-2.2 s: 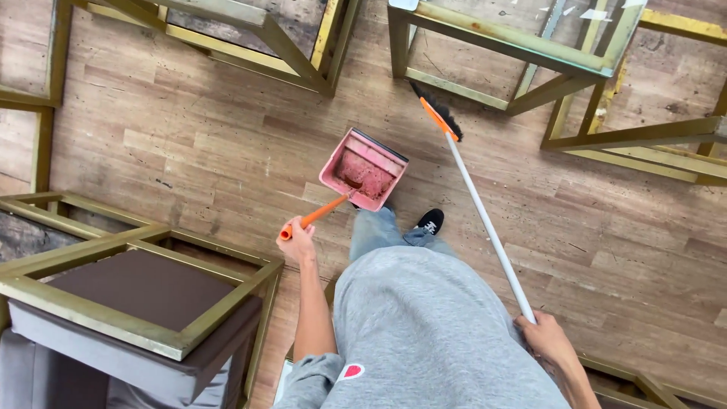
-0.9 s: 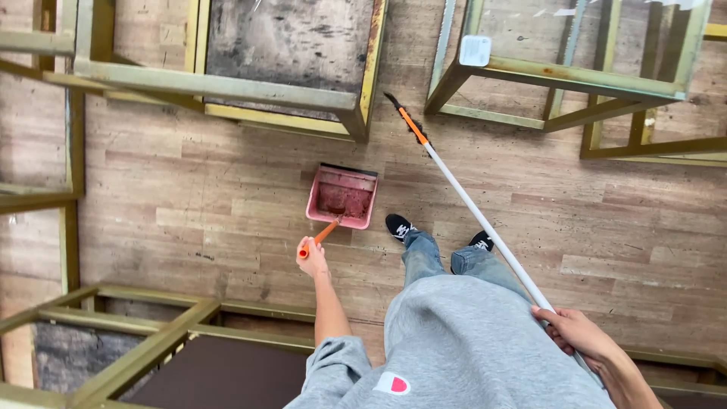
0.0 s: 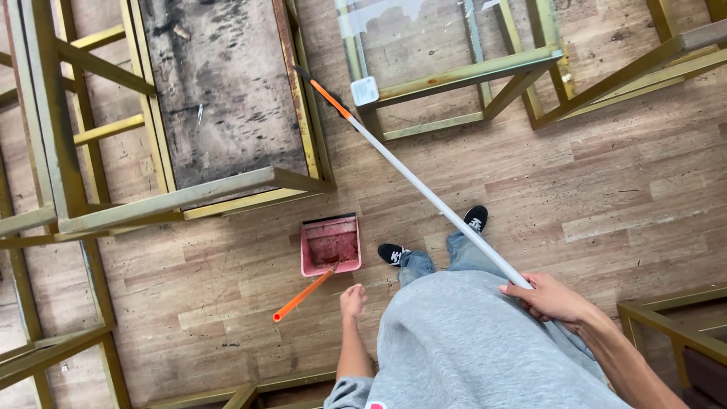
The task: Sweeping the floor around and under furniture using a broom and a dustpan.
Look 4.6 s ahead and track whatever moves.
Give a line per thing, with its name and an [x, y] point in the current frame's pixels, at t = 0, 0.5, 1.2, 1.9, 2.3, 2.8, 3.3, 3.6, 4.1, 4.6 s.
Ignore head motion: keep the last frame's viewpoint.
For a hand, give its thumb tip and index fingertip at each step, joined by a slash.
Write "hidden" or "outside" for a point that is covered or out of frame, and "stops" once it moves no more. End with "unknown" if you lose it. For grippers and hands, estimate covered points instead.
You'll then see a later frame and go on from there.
broom with white handle and orange head: [403, 170] [441, 65] outside outside outside outside outside outside outside outside
glass-topped table with gold metal frame: [443, 40] [443, 40] [443, 40] [443, 40] [443, 40] [443, 40] [443, 40] [443, 40] [443, 40] outside
left hand: [362, 284]/[362, 283] [420, 251]/[422, 258] [430, 165]/[444, 173] [432, 133]/[441, 143] [489, 127]/[496, 139] [525, 99]/[528, 112] [510, 124]/[510, 132] [488, 118]/[489, 127] [420, 120]/[429, 124] [387, 72]/[397, 90]
right hand: [501, 287]/[513, 297] [611, 231]/[623, 241] [697, 77]/[699, 94] outside outside outside [694, 29]/[688, 16] [679, 34]/[676, 21] [663, 24]/outside [514, 38]/[497, 83]

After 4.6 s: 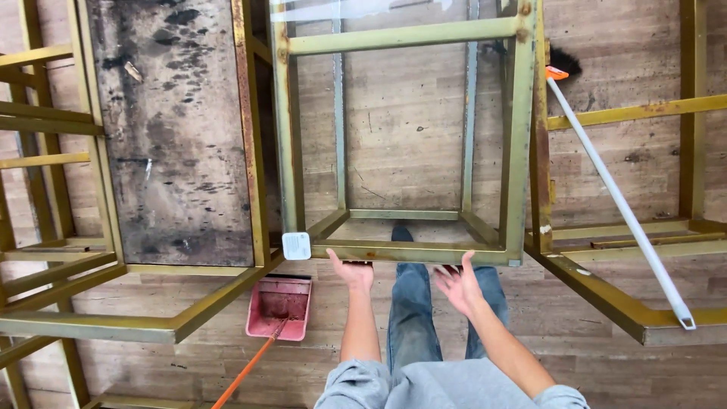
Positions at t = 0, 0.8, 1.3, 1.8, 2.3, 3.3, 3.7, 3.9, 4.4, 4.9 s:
broom with white handle and orange head: [602, 170] [602, 170] [602, 170] [602, 170] [591, 170] [607, 369] [502, 335] [315, 202] [233, 186] [212, 85]
glass-topped table with gold metal frame: [403, 62] [396, 53] [421, 41] [437, 41] [455, 44] stops
left hand: [324, 242]/[343, 238] [335, 239]/[348, 248] [369, 236]/[385, 245] [398, 241]/[410, 248] [410, 308]/[404, 311] [303, 392]/[313, 389] [268, 354]/[277, 349] [244, 297]/[253, 288] [186, 399]/[207, 392] [173, 230]/[163, 220]
right hand: [472, 246]/[452, 262] [483, 232]/[462, 244] [516, 229]/[495, 236] [542, 237]/[535, 252] [607, 254]/[607, 253] [555, 392]/outside outside [329, 389]/[333, 396] [259, 291]/[262, 297] [220, 207]/[220, 216]

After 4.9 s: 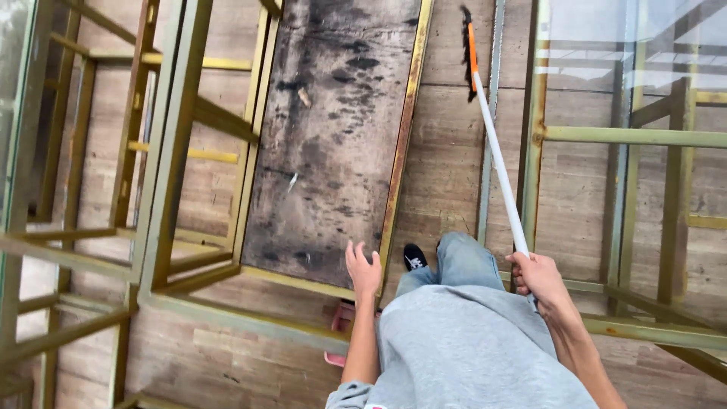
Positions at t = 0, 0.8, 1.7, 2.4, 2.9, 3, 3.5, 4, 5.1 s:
broom with white handle and orange head: [496, 153] outside [471, 46] [473, 9] [473, 108] [476, 96] [478, 59] [489, 117] hidden
left hand: [375, 257]/[364, 246] [414, 117]/[405, 113] [410, 95]/[407, 82] [412, 94]/[407, 82] [425, 99]/[418, 92] [425, 116]/[419, 113] [428, 150]/[427, 148] [427, 156]/[418, 151] [408, 187]/[399, 167]
right hand: [510, 258]/[513, 266] [511, 14]/[507, 28] [481, 111]/[481, 120] [472, 42]/[474, 47] [488, 193]/[486, 201] [492, 184]/[488, 196] [490, 122]/[494, 115] [511, 197]/[511, 198] unknown

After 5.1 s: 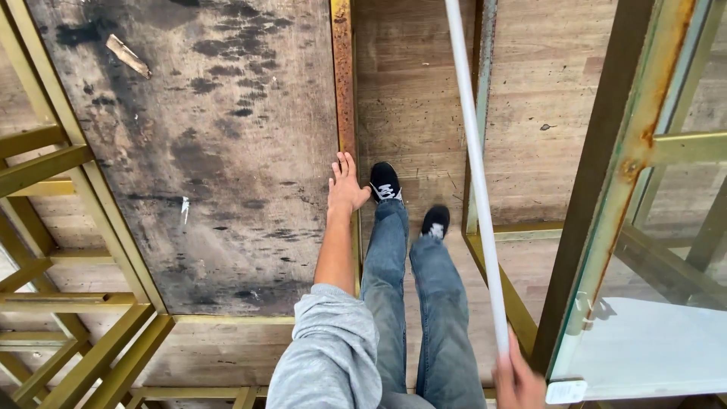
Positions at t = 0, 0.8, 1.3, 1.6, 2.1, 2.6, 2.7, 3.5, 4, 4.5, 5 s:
broom with white handle and orange head: hidden [447, 196] [485, 166] [474, 189] [472, 249] [508, 159] [507, 165] [458, 350] [455, 298] [450, 394] [456, 370]
left hand: [370, 190]/[349, 155] [373, 267]/[352, 246] [393, 306]/[389, 292] [339, 408]/[327, 394] outside outside outside outside outside outside outside

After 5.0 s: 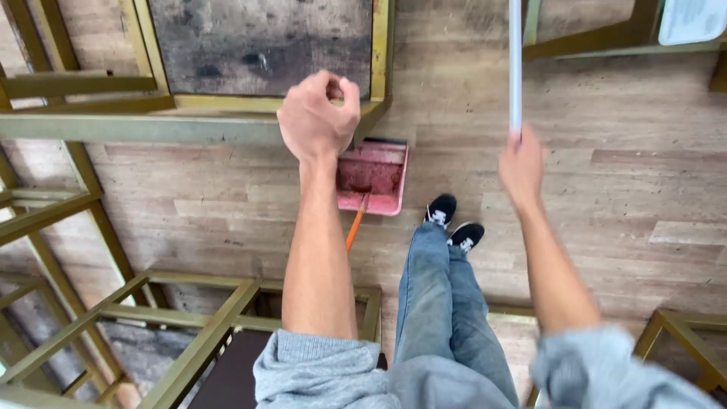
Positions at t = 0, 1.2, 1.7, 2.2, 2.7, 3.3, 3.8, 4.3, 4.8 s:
broom with white handle and orange head: [515, 57] [472, 183] [527, 201] [632, 77] [555, 94] [571, 235] [570, 197] [554, 285] [546, 201]
pink dustpan with orange handle: [369, 181] [367, 182] [391, 169] [434, 144] [434, 136] [436, 136] [433, 153] [430, 154] [405, 175]
left hand: [338, 81]/[338, 101] [345, 283]/[332, 269] [383, 267]/[382, 260] [433, 222]/[427, 216] [457, 198]/[456, 185] [456, 217]/[462, 206] [448, 231]/[449, 221] [436, 239]/[434, 228] [403, 255]/[402, 245]
right hand: [519, 135]/[512, 142] [503, 283]/[505, 283] [572, 335]/[564, 343] [702, 239]/[691, 236] [616, 201]/[609, 175] [704, 408]/[687, 371] [618, 303]/[611, 279] outside/[650, 396] [591, 330]/[586, 299]

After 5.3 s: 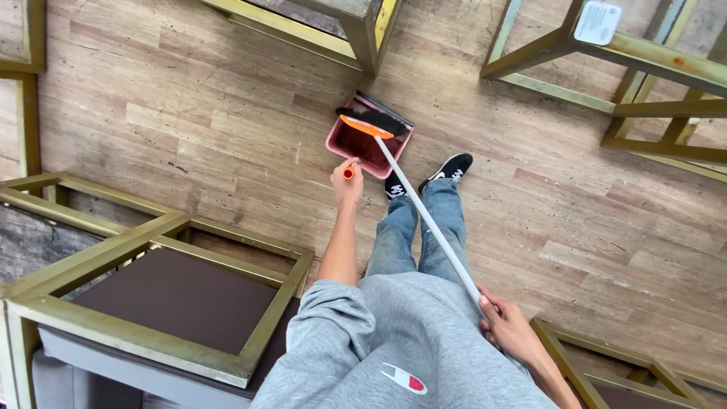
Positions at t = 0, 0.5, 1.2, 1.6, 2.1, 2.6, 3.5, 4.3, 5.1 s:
broom with white handle and orange head: [421, 209] [491, 139] [452, 223] [480, 174] [436, 173] [407, 229] [346, 154] [442, 194] [286, 122]
pink dustpan with orange handle: [367, 142] [369, 137] [364, 143] [344, 160] [338, 163] [332, 164] [311, 180] [331, 183] [366, 206]
left hand: [355, 164]/[360, 159] [350, 172]/[357, 167] [339, 177]/[347, 171] [317, 201]/[319, 197] [324, 193]/[327, 188] [323, 191]/[330, 183] [306, 225]/[303, 216] [323, 227]/[322, 219] [375, 266]/[373, 262]
right hand: [483, 299]/[474, 285] [491, 237]/[505, 227] [505, 333]/[504, 309] [503, 273]/[514, 251] [447, 244]/[456, 228] [470, 316]/[471, 296] [403, 201]/[402, 187] [506, 263]/[505, 249] [350, 150]/[346, 144]

